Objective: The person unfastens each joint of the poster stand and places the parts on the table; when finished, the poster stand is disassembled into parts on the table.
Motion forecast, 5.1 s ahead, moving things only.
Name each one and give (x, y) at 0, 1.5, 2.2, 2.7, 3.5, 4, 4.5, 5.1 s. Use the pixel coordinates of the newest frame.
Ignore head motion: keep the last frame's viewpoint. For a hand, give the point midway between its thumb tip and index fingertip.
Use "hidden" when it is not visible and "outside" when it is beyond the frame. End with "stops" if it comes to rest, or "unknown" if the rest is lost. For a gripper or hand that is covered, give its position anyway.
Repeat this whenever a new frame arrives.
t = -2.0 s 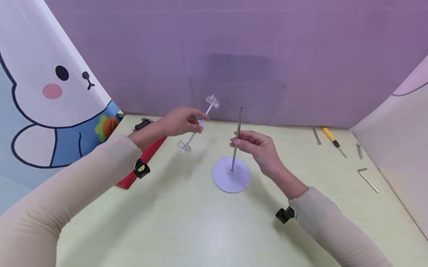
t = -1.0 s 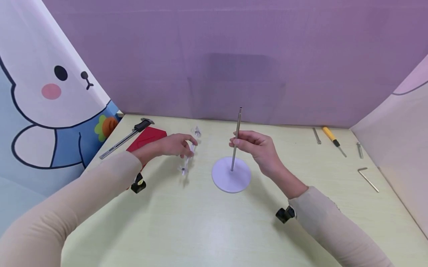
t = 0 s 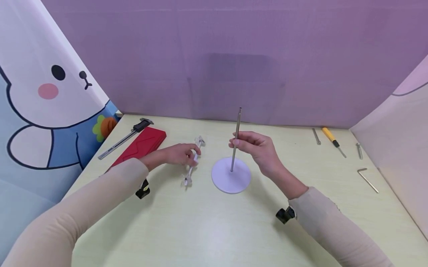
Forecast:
right hand: (233, 140) (232, 139) (233, 140) (233, 140) (232, 142) (231, 149) (231, 149) (235, 141)

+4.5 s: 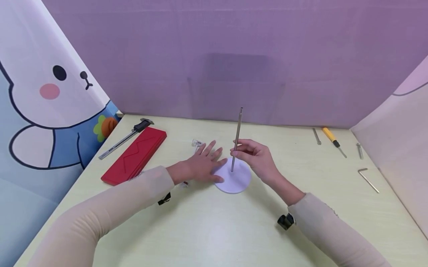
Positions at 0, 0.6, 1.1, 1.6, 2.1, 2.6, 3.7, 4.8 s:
long silver metal rod: (237, 139) (239, 132) (261, 125) (277, 138) (285, 142) (280, 160) (275, 180) (271, 182)
right hand: (232, 148) (235, 141) (258, 130) (277, 140) (281, 143) (277, 155) (269, 174) (265, 176)

